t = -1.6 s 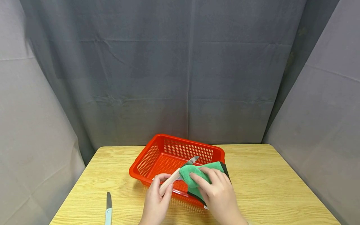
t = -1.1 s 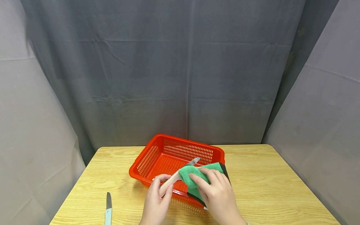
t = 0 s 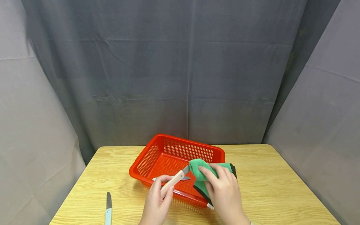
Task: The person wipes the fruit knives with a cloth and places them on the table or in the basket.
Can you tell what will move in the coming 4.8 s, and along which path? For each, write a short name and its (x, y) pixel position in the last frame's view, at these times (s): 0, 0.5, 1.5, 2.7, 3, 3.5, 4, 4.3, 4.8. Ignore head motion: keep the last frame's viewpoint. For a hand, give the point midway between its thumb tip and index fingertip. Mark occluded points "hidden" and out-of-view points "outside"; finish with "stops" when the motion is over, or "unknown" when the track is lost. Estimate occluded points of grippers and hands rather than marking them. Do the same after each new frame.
green cloth with black trim: (211, 176) (217, 175) (205, 180) (213, 176) (215, 176) (216, 175) (204, 180) (204, 180) (208, 178)
right hand: (207, 172) (213, 168) (202, 176) (210, 170) (212, 169) (212, 169) (201, 177) (200, 178) (204, 175)

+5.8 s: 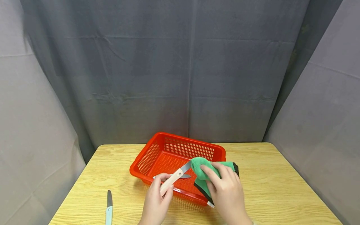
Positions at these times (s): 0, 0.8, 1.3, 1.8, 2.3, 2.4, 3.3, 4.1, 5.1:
green cloth with black trim: (213, 174) (203, 180) (206, 179) (212, 176) (219, 172) (219, 172) (214, 174) (206, 177) (211, 175)
right hand: (209, 171) (199, 178) (202, 175) (208, 171) (215, 167) (215, 167) (211, 169) (203, 173) (206, 172)

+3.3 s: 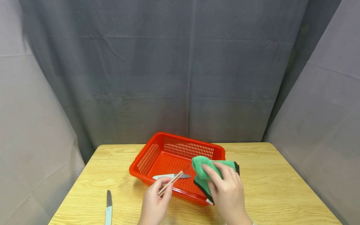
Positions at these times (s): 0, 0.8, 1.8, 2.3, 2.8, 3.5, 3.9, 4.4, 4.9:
green cloth with black trim: (213, 174) (206, 177) (210, 175) (221, 171) (214, 174) (204, 180) (206, 179) (215, 174) (220, 172)
right hand: (211, 169) (202, 173) (206, 172) (218, 164) (211, 169) (200, 176) (202, 175) (211, 169) (216, 167)

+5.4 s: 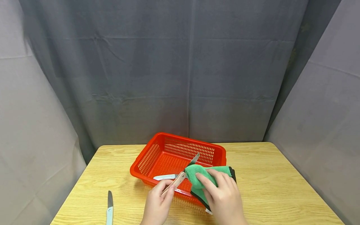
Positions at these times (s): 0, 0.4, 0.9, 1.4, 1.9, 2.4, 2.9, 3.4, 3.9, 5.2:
green cloth with black trim: (209, 181) (207, 181) (208, 179) (213, 174) (217, 173) (215, 175) (205, 179) (207, 178) (211, 175) (215, 174)
right hand: (204, 177) (202, 177) (204, 175) (209, 170) (213, 167) (211, 170) (202, 175) (203, 175) (208, 171) (213, 169)

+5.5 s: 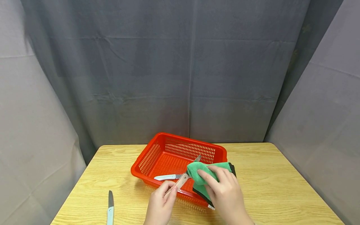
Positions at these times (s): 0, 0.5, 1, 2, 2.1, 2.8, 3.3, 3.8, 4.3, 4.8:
fruit knife with pale wooden handle: (185, 176) (185, 176) (186, 177) (185, 176) (185, 176) (181, 172) (180, 168) (179, 165) (182, 167) (180, 168)
green cloth with black trim: (210, 178) (210, 177) (215, 174) (224, 174) (224, 174) (227, 177) stops
left hand: (183, 185) (184, 185) (184, 186) (183, 184) (183, 184) (181, 180) (180, 178) (178, 171) (180, 170) (180, 168)
right hand: (206, 173) (205, 175) (212, 169) (221, 168) (221, 168) (224, 170) stops

